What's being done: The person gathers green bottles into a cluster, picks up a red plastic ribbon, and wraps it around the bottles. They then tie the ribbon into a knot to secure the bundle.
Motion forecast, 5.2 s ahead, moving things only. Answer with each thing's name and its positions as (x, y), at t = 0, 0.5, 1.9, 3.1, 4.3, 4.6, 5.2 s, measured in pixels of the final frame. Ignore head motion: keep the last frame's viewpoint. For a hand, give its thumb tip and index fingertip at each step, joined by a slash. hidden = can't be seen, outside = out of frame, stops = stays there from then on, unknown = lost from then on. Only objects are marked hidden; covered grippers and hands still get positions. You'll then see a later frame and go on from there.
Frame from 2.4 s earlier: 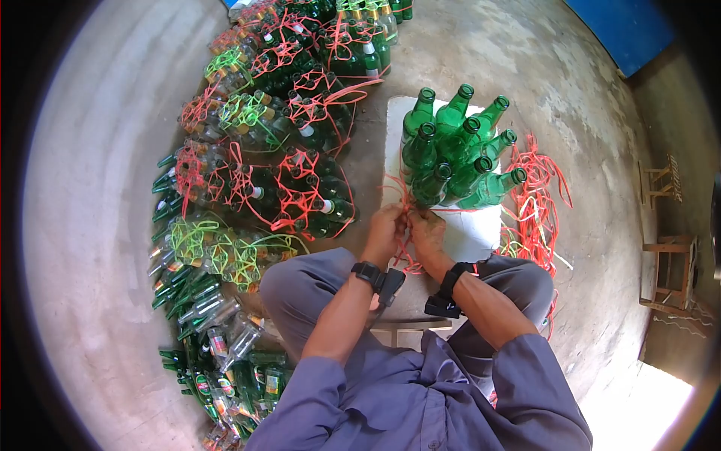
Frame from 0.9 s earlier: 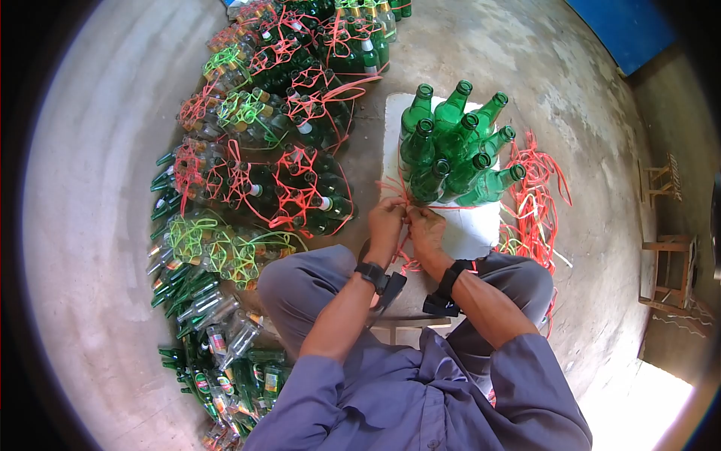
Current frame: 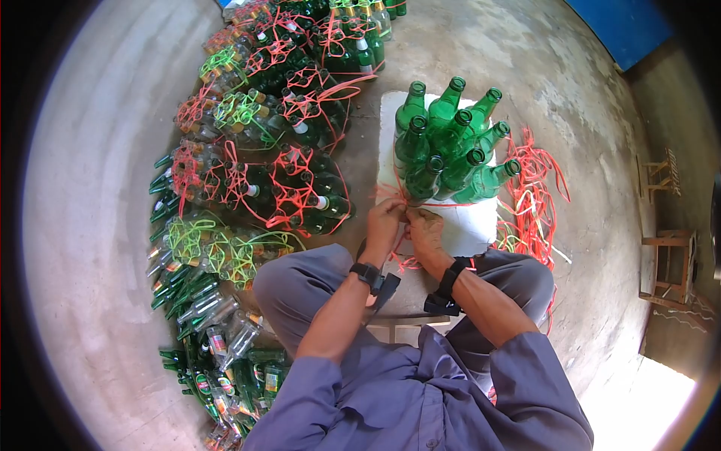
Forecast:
right hand: (409, 209)/(402, 215) (408, 211)/(404, 211) (408, 209)/(406, 213) (419, 210)/(415, 214) stops

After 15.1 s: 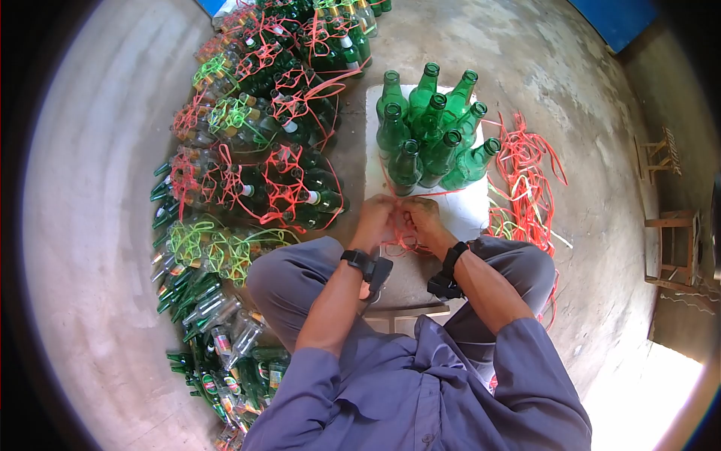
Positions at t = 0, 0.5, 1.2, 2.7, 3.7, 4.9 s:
right hand: (401, 203)/(402, 205) (400, 203)/(402, 207) (402, 202)/(404, 203) (397, 220)/(395, 218) (413, 207)/(414, 214) (395, 223)/(394, 229)

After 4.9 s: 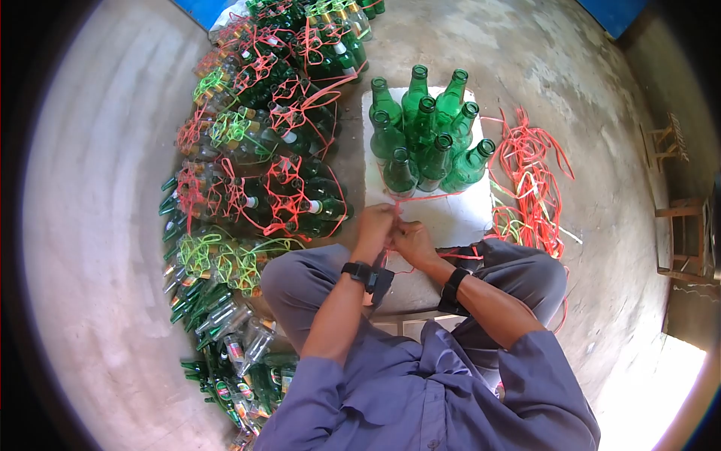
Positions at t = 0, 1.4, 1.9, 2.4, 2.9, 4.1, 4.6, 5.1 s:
left hand: (394, 211)/(399, 214) (377, 193)/(376, 188) (376, 183)/(372, 176) (373, 191)/(373, 188) (383, 197)/(387, 199) stops
right hand: (395, 230)/(395, 235) (401, 215)/(399, 219) (412, 220)/(407, 217) (416, 212)/(412, 209) (410, 215)/(409, 215) (390, 203)/(388, 208) (391, 202)/(389, 204) (395, 200)/(393, 205)

